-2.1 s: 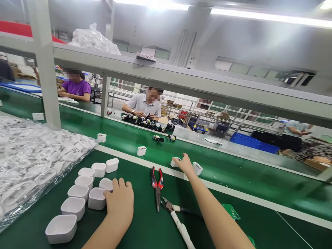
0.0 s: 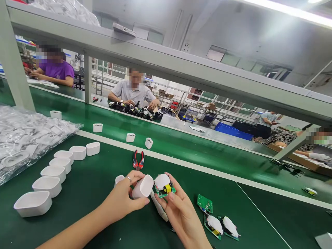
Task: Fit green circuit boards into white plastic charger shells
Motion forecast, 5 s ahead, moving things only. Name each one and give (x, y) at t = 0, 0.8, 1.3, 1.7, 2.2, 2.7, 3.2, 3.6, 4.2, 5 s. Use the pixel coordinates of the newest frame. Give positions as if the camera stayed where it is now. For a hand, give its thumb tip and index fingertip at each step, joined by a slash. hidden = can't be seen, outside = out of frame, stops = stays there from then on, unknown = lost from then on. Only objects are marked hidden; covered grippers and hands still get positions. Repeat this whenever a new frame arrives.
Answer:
white plastic charger shell: (143, 187) (141, 189) (141, 191) (144, 196) (148, 198) (145, 197) (139, 197) (152, 143) (119, 136) (119, 136)
white plastic charger shell: (119, 181) (119, 181) (119, 181) (119, 181) (119, 181) (119, 181) (120, 181) (120, 182) (136, 194) (139, 194)
green circuit board with white pad: (164, 185) (159, 192) (153, 195) (150, 198) (147, 197) (144, 191) (143, 197) (164, 147) (159, 145) (159, 145)
green circuit board with white pad: (205, 203) (205, 203) (205, 203) (205, 203) (205, 203) (205, 203) (205, 203) (205, 203) (205, 203) (168, 171)
left hand: (146, 198)/(146, 179) (143, 178)/(147, 176) (144, 180)/(149, 175) (145, 180)/(154, 183) (148, 186)/(151, 183) (139, 191)/(146, 182) (141, 193)/(144, 182) (128, 192)/(128, 168) (132, 203)/(142, 187) (136, 203)/(146, 182)
right hand: (170, 191)/(168, 173) (158, 203)/(164, 182) (155, 203)/(157, 187) (150, 208)/(153, 189) (148, 206)/(148, 189) (152, 204)/(142, 189) (149, 207)/(151, 184) (161, 148)/(164, 143) (187, 163)/(187, 165) (173, 164)/(167, 165)

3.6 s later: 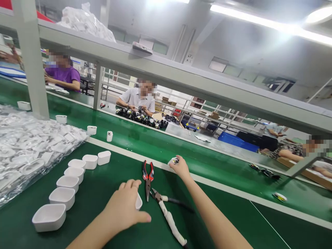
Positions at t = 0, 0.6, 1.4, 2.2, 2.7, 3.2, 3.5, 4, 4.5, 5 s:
white plastic charger shell: (173, 163) (140, 153) stops
white plastic charger shell: (138, 201) (156, 217) (161, 220) (164, 211) (167, 215) (169, 217) (169, 218) (177, 225) (185, 226) (189, 227)
green circuit board with white pad: (228, 232) (228, 232) (188, 193) (179, 216) (170, 216) (173, 218) (172, 219) (174, 225) (181, 226) (184, 224)
left hand: (145, 213)/(142, 184) (148, 225)/(158, 206) (153, 225)/(162, 202) (155, 215)/(162, 193) (154, 213)/(165, 196) (155, 212)/(165, 195) (158, 217)/(166, 198) (168, 234)/(168, 201) (166, 233)/(168, 196) (157, 211)/(164, 212)
right hand: (172, 162)/(175, 156) (200, 180)/(199, 181) (191, 184)/(182, 183) (176, 219)/(177, 204) (170, 226)/(168, 208) (170, 227)/(170, 209) (168, 225)/(165, 204) (162, 228)/(161, 199) (163, 227)/(164, 199) (170, 221)/(170, 199)

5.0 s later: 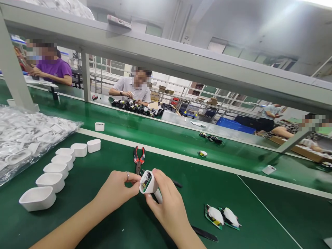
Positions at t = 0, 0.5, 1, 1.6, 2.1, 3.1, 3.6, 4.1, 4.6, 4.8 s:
white plastic charger shell: (148, 183) (139, 187) (137, 190) (151, 135) (136, 132) stops
white plastic charger shell: (94, 145) (94, 145) (94, 145) (94, 145) (94, 145) (135, 167) (138, 171) (142, 178) stops
green circuit board with white pad: (146, 183) (135, 187) (133, 190) (153, 134) (140, 129) (140, 129) hidden hidden hidden hidden
green circuit board with white pad: (202, 154) (202, 154) (202, 154) (202, 154) (172, 141) (171, 173) (163, 180) (153, 184) (151, 186) (150, 186)
left hand: (140, 183)/(147, 184) (134, 179)/(129, 192) (140, 187)/(140, 186) (134, 185)/(141, 192) (131, 181)/(138, 172) (129, 161)/(128, 165) (137, 165)/(140, 160) (142, 171)/(145, 165) stops
right hand: (152, 190)/(151, 171) (147, 194)/(144, 176) (148, 196)/(142, 179) (156, 140)/(158, 138) (176, 141)/(179, 141) (172, 177)/(174, 165) (165, 188)/(168, 170) (157, 196)/(156, 176) (156, 197)/(155, 178) (155, 196)/(154, 176)

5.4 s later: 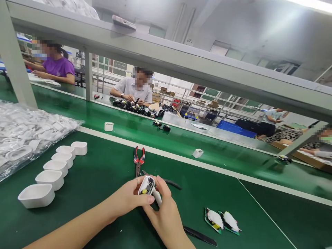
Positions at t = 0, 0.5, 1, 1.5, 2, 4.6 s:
white plastic charger shell: (147, 187) (143, 189) (148, 187) (142, 190) (138, 190) (129, 85)
white plastic charger shell: (36, 196) (36, 196) (36, 196) (36, 196) (36, 196) (123, 225)
green circuit board with white pad: (147, 188) (140, 188) (145, 186) (134, 189) (129, 189) (125, 67)
left hand: (154, 195)/(159, 184) (153, 201)/(157, 179) (143, 187)/(143, 167) (140, 187)/(142, 166) (140, 188)/(143, 172) outside/(136, 220)
right hand: (147, 198)/(155, 176) (146, 197)/(152, 176) (152, 195)/(152, 175) (151, 198)/(148, 178) (149, 199)/(147, 178) unknown

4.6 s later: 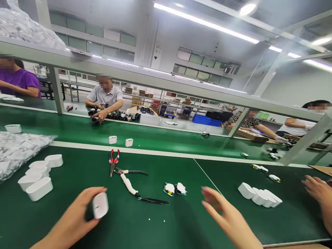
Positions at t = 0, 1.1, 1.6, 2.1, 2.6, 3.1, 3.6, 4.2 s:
white plastic charger shell: (100, 205) (118, 135) (121, 140) (125, 153) (129, 155) (130, 155) (142, 152) (141, 153)
green circuit board with white pad: (181, 188) hidden hidden hidden (138, 162) (137, 159) (144, 156) (139, 156)
left hand: (98, 209)/(104, 191) (128, 144)/(119, 134) (125, 142)/(131, 130) (123, 154)/(131, 146) (126, 156)/(133, 148) (129, 159)/(137, 149) (125, 163)/(140, 137) (130, 145)/(133, 139)

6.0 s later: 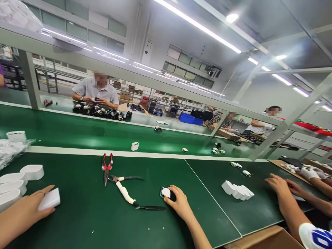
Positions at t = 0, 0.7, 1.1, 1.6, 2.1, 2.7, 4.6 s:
white plastic charger shell: (74, 187) (137, 171) (135, 172) (136, 172) (145, 175) (142, 176) (124, 143)
white plastic charger shell: (8, 199) (8, 199) (8, 199) (8, 199) (8, 199) (8, 199) (48, 194)
green circuit board with white pad: (165, 193) (154, 181) (141, 176) (138, 172) (143, 175) (136, 175) (125, 141)
green circuit board with white pad: (185, 149) (185, 149) (185, 149) (185, 149) (185, 149) (185, 149) (142, 143)
right hand: (166, 200)/(167, 190) (156, 191)/(160, 175) (150, 184)/(149, 171) (140, 187)/(143, 172) (142, 184)/(148, 170) (144, 182)/(147, 163) (143, 144)/(146, 144)

